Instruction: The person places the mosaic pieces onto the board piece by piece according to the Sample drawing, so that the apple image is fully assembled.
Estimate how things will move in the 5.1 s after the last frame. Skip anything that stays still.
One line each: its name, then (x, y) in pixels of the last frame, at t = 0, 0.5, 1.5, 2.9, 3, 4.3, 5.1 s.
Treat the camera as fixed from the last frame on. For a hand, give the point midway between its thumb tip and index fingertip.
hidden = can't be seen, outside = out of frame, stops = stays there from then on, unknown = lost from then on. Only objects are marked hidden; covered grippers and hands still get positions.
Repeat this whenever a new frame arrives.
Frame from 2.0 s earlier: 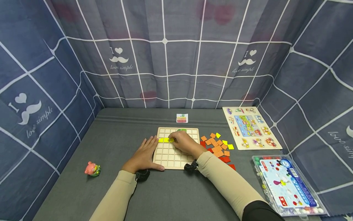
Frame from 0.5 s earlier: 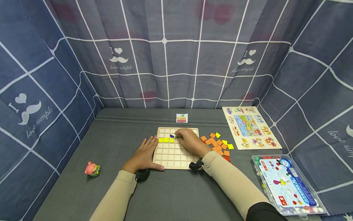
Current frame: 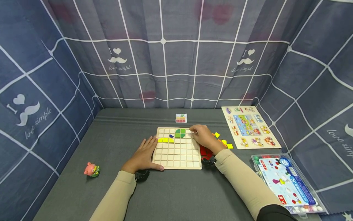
yellow mosaic tile: (217, 135) (217, 135) (217, 134) (215, 133) (213, 133) (179, 140) (176, 140)
right hand: (190, 132) (208, 129) (215, 135) (214, 134) (211, 134) (177, 141) (174, 141)

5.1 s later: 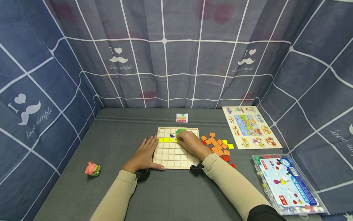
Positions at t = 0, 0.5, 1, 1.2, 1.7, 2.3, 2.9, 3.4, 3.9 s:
right hand: (175, 141) (175, 141) (175, 141) (175, 141) (178, 140) (185, 138) (204, 134) (220, 138) (225, 144)

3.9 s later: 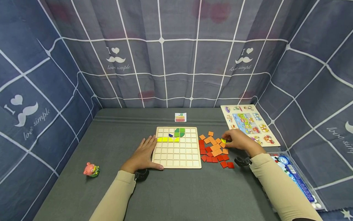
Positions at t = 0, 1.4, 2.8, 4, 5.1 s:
yellow mosaic tile: hidden (222, 142) (184, 140) stops
right hand: (223, 143) (220, 143) (182, 140) (189, 135) (222, 141)

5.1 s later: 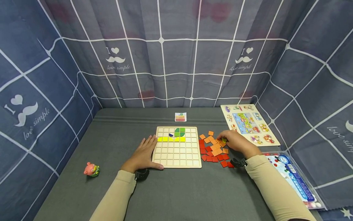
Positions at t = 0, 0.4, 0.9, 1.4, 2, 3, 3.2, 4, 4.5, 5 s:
yellow mosaic tile: (224, 140) (224, 140) (223, 139) (222, 137) hidden (221, 137) (221, 138) (221, 137) (217, 135) (195, 139)
right hand: (222, 141) (221, 142) (221, 140) (221, 137) (221, 139) (220, 140) (222, 140) (220, 139) (214, 137) (192, 141)

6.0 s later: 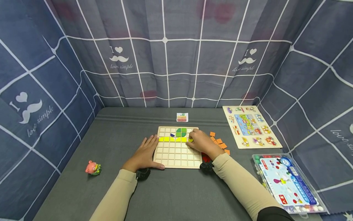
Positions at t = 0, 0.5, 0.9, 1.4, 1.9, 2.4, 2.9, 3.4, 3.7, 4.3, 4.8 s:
orange square mosaic tile: (212, 134) (212, 134) (212, 134) (212, 134) (212, 134) (212, 134) (212, 134) (211, 134) (208, 132) (182, 138) (160, 143)
right hand: (186, 143) (187, 141) (187, 141) (187, 141) (188, 141) (203, 133) (212, 134) (210, 133) (206, 132) (172, 143) (157, 146)

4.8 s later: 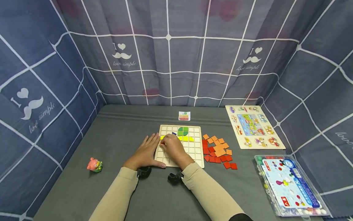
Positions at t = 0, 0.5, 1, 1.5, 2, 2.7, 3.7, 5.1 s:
orange square mosaic tile: (206, 137) (206, 137) (206, 137) (206, 137) (206, 137) (189, 141) (168, 142) (168, 143)
right hand: (159, 144) (161, 143) (193, 133) (204, 137) (204, 138) (187, 141) (165, 145) (212, 140)

